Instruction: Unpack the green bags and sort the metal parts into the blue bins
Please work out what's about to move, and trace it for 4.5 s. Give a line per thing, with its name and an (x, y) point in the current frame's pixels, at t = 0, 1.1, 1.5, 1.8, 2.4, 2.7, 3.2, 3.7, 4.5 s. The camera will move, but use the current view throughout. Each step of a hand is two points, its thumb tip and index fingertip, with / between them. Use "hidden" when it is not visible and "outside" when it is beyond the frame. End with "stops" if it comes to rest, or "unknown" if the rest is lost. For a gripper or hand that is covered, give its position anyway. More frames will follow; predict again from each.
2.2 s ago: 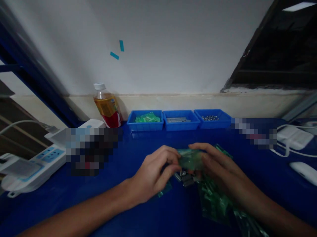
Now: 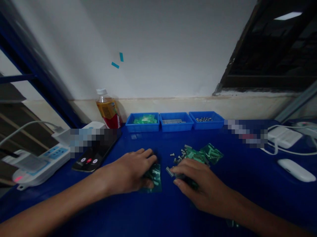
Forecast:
small green plastic bag: (154, 178) (182, 141) (176, 122) (158, 111) (146, 118) (145, 119) hidden hidden hidden
grey metal sleeve: hidden hidden hidden hidden hidden hidden (171, 170) (181, 157) (184, 142)
left hand: (151, 180)/(158, 163) (175, 149)/(177, 147) (177, 162)/(179, 155) (176, 162)/(178, 163) (174, 165)/(177, 165) (170, 157)/(175, 159) (168, 169)/(170, 167) (178, 157)/(178, 155) (171, 154)/(174, 150)
right hand: (177, 182)/(170, 175) (186, 153)/(181, 150) (180, 122)/(179, 126) (159, 111)/(158, 107) (146, 115)/(153, 120) (157, 119)/(158, 123) (183, 160)/(179, 155) (181, 160)/(180, 158) (188, 144)/(186, 142)

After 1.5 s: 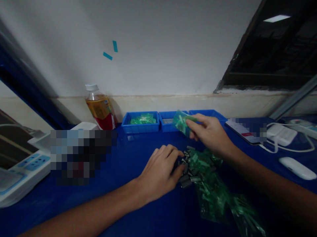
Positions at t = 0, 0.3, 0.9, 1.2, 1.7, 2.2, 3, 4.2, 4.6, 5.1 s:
small green plastic bag: (183, 123) (159, 109) (145, 118) (144, 119) hidden hidden hidden hidden hidden hidden
grey metal sleeve: hidden hidden hidden hidden (176, 177) (188, 163) (189, 144) (165, 122) (165, 122) hidden
left hand: (183, 167)/(184, 159) (180, 167)/(182, 168) (179, 170)/(182, 170) (174, 162)/(179, 163) (172, 176)/(174, 173) (184, 163)/(183, 160) (175, 158)/(178, 153) (173, 163)/(175, 162) stops
right hand: (185, 122)/(183, 127) (159, 110)/(157, 106) (145, 114)/(152, 120) (158, 119)/(158, 124) (190, 165)/(185, 159) (188, 165)/(187, 164) (194, 147)/(191, 144) (168, 123)/(166, 125) (167, 123)/(166, 126) (173, 117)/(175, 118)

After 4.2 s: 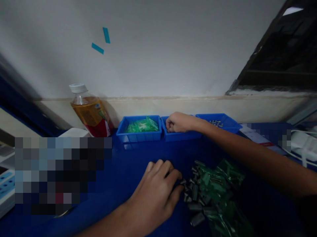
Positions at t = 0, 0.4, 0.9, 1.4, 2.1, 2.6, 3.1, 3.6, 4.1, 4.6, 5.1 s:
small silver screw: hidden (184, 182) (183, 181) (183, 169) (181, 173) (181, 167) (181, 170) (184, 168) (212, 122) hidden hidden
small silver screw: hidden hidden hidden hidden hidden hidden hidden hidden hidden (188, 188) (183, 169)
left hand: (179, 186)/(182, 182) (179, 186)/(182, 182) (182, 186)/(184, 182) (179, 173)/(182, 173) (175, 172)/(178, 174) (176, 171)/(179, 174) (180, 173)/(183, 170) (181, 169)/(186, 170) (188, 187)/(191, 185) (185, 187)/(188, 186) (178, 167)/(180, 172)
right hand: (172, 129)/(170, 131) (172, 130)/(170, 133) (180, 123)/(182, 125) (189, 168)/(187, 169) (187, 178)/(182, 179) (192, 170)/(182, 171) (188, 175)/(182, 173) (193, 175)/(182, 170) (214, 125)/(214, 125) (209, 143)/(206, 150) (191, 177)/(185, 174)

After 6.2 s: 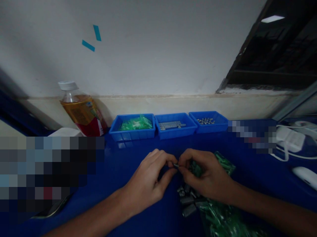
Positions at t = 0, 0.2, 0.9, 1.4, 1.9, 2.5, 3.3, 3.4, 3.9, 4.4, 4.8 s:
small silver screw: (176, 166) (175, 163) (205, 121) hidden hidden hidden hidden hidden hidden hidden hidden
small silver screw: hidden hidden hidden (180, 173) (177, 168) (177, 165) (204, 119) hidden hidden hidden hidden
small silver screw: hidden hidden hidden hidden hidden hidden hidden (183, 191) (182, 180) (183, 187) (184, 182)
left hand: (172, 169)/(176, 167) (171, 164)/(174, 167) (178, 187)/(184, 184) (174, 172)/(176, 174) (172, 167)/(175, 170) (173, 167)/(175, 169) (180, 194)/(188, 194) (179, 193)/(187, 195) (181, 182)/(181, 181) (183, 192)/(180, 179) (180, 188)/(182, 183)
right hand: (183, 167)/(184, 173) (181, 168)/(180, 169) (206, 120)/(206, 122) (196, 126)/(195, 125) (182, 172)/(175, 169) (180, 173)/(177, 167) (204, 117)/(207, 120) (203, 118)/(204, 121) (192, 194)/(183, 187) (191, 192)/(183, 189) (192, 187)/(186, 183)

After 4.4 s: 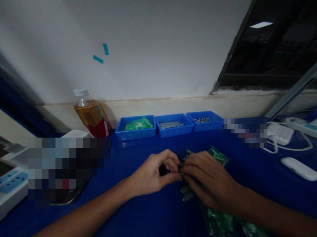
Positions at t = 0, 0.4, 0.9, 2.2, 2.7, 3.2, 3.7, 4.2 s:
left hand: (182, 177)/(179, 168) (179, 175)/(181, 172) (180, 170)/(180, 171) (182, 177)/(180, 175) (180, 175)/(178, 180) (177, 173)/(173, 181) (180, 176)/(183, 170) (178, 171)/(178, 174)
right hand: (188, 177)/(181, 175) (190, 174)/(184, 171) (188, 174)/(182, 169) (187, 181)/(183, 175) (187, 179)/(188, 182) (185, 183)/(187, 185) (189, 173)/(191, 178) (186, 175)/(185, 174)

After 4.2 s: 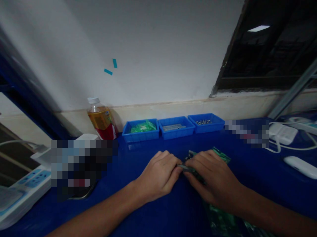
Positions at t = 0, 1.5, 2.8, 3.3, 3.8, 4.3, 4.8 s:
shiny metal sleeve: (185, 169) (185, 169) (185, 162) (183, 165) (184, 165) (185, 166) (190, 150)
left hand: (180, 168)/(180, 171) (181, 172)/(183, 170) (182, 175)/(182, 172) (180, 169)/(182, 164) (180, 167)/(182, 166) (180, 168)/(179, 168) (183, 174)/(186, 166)
right hand: (188, 171)/(187, 171) (190, 170)/(193, 180) (189, 166)/(188, 167) (189, 164)/(190, 171) (188, 167)/(185, 165) (187, 172)/(185, 168) (195, 153)/(192, 152)

